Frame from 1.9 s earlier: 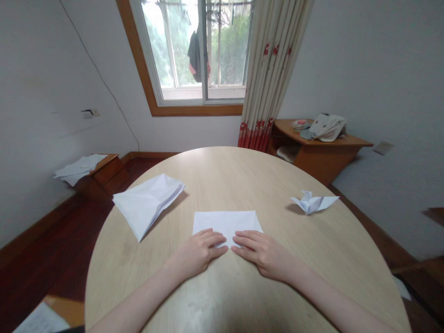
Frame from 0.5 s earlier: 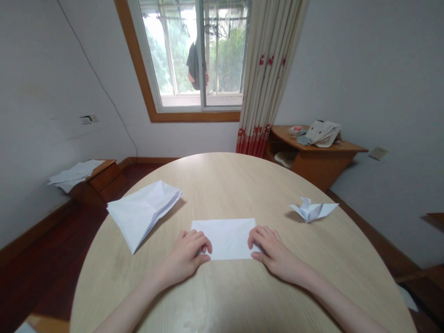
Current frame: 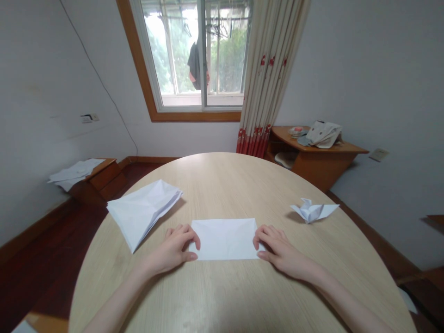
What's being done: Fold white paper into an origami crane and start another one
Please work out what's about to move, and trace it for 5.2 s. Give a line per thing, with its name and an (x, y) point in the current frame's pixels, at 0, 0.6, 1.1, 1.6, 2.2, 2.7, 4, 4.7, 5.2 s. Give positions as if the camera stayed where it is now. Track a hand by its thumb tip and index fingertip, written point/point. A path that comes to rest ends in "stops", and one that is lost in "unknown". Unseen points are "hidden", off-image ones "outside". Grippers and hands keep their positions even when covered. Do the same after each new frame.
white square sheet of paper: (225, 239) (225, 239) (225, 238) (228, 237) (229, 236) (230, 237) (227, 229) (224, 236) (223, 237)
left hand: (192, 255)/(197, 250) (191, 255)/(196, 250) (207, 256)/(195, 253) (207, 257)/(204, 245) (209, 260)/(210, 238) (209, 254)/(209, 217) (201, 248)/(212, 239) (205, 257)/(220, 238) (203, 251)/(219, 244)
right hand: (261, 252)/(258, 252) (263, 250)/(262, 252) (255, 246)/(261, 251) (255, 229)/(254, 215) (253, 229)/(249, 215) (255, 238)/(251, 235) (251, 250)/(236, 245) (242, 272)/(225, 265) (251, 256)/(231, 245)

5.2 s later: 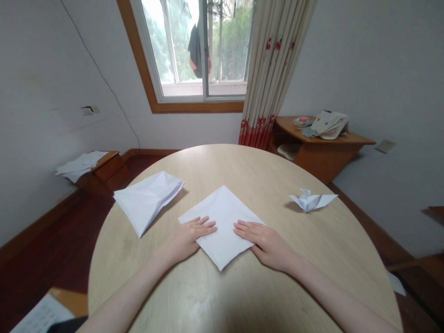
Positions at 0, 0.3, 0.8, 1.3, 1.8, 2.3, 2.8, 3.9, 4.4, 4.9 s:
left hand: (204, 236)/(220, 231) (203, 234)/(219, 231) (197, 232)/(209, 231) (204, 229)/(204, 232) (209, 230)/(199, 234) (207, 229)/(194, 232) (201, 225)/(192, 229) (225, 240)/(220, 236) (224, 244)/(223, 236) (213, 245)/(217, 237)
right hand: (249, 242)/(231, 231) (254, 236)/(234, 231) (254, 230)/(243, 230) (248, 226)/(248, 230) (249, 224)/(254, 229) (251, 226)/(259, 229) (252, 224)/(259, 229) (237, 239)/(241, 247) (234, 245)/(237, 252) (237, 244)/(238, 251)

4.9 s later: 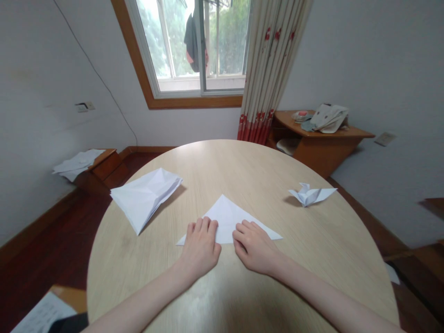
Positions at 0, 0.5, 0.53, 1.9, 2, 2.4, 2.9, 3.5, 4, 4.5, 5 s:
left hand: (212, 241)/(217, 233) (199, 238)/(205, 228) (198, 238)/(204, 228) (202, 232)/(211, 227) (212, 236)/(221, 227) (222, 244)/(225, 221) (219, 240)/(223, 219) (213, 233)/(222, 219) (214, 234)/(217, 211) (216, 238)/(214, 206) (214, 232)/(210, 203)
right hand: (236, 239)/(237, 246) (237, 237)/(240, 245) (237, 237)/(240, 245) (237, 237)/(241, 246) (236, 236)/(241, 246) (240, 235)/(245, 245) (263, 235)/(268, 244) (283, 238)/(288, 243) (280, 229)/(287, 238) (247, 229)/(245, 211) (254, 221)/(246, 212)

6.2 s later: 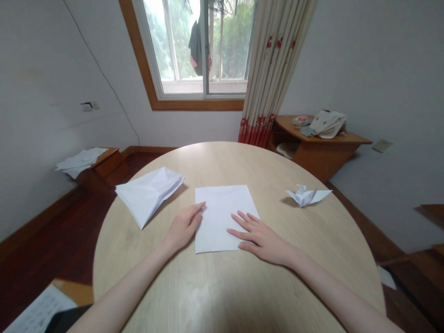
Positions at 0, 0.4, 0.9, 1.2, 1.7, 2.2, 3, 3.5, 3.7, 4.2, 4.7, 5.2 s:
white square sheet of paper: (225, 216) (226, 215) (231, 212) (229, 212) (229, 212) (229, 212) (232, 208) (233, 211) (233, 211) (236, 212) (236, 211) (239, 209)
left hand: (200, 213)/(206, 205) (214, 235)/(220, 218) (200, 229)/(221, 219) (197, 227)/(218, 218) (216, 243)/(218, 218) (214, 230)/(216, 220) (216, 232)/(220, 226) (216, 231)/(215, 236) (215, 230)/(210, 237) (216, 234)/(206, 242) (217, 234)/(208, 241) (222, 236)/(213, 241)
right hand: (238, 245)/(226, 233) (237, 245)/(226, 227) (250, 264)/(235, 226) (255, 276)/(237, 223) (249, 262)/(235, 225) (254, 272)/(235, 222) (248, 230)/(244, 232) (251, 214)/(265, 226) (255, 211)/(269, 226) (260, 207)/(270, 223) (273, 213)/(271, 211) (246, 303)/(232, 310)

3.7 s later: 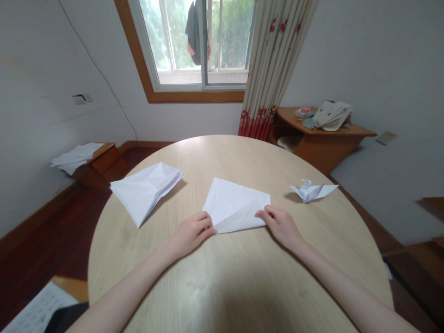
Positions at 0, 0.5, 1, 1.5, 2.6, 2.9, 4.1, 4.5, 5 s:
white square sheet of paper: (234, 207) (237, 209) (237, 207) (240, 205) (236, 194) (233, 197) stops
left hand: (216, 228)/(211, 234) (216, 231)/(206, 239) (218, 231)/(208, 238) (223, 234)/(213, 238) (221, 224)/(218, 229) (224, 230)/(220, 233) (223, 239)/(225, 228) (223, 243)/(235, 230) (220, 259)/(222, 246)
right hand: (257, 207)/(271, 222) (262, 203)/(273, 219) (277, 209)/(274, 207) (249, 306)/(235, 314) (239, 214)/(236, 219) (237, 216)/(233, 219) (244, 219)/(235, 221) stops

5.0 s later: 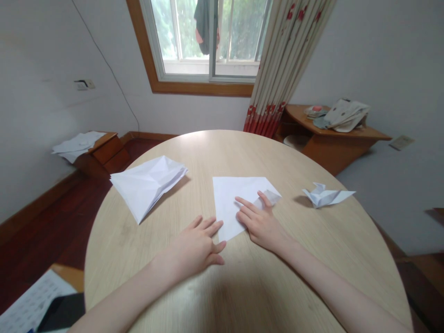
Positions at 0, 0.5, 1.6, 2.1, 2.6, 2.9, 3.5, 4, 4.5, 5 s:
white square sheet of paper: (237, 200) (238, 199) (235, 203) (235, 203) (232, 201) (229, 198) stops
left hand: (223, 262)/(226, 249) (234, 253)/(232, 241) (242, 254)/(242, 234) (238, 257)/(242, 244) (237, 259)/(240, 247) (237, 250)/(236, 240) (236, 248)/(234, 238) (236, 249)/(234, 237) (236, 239)/(237, 238) (232, 233)/(233, 225)
right hand: (249, 219)/(240, 222) (247, 218)/(241, 221) (246, 218)/(242, 221) (246, 218)/(242, 221) (244, 218)/(230, 211) (256, 215)/(249, 209) (241, 222)/(251, 232) (247, 214)/(254, 222) (246, 214)/(255, 223) (244, 220)/(253, 229)

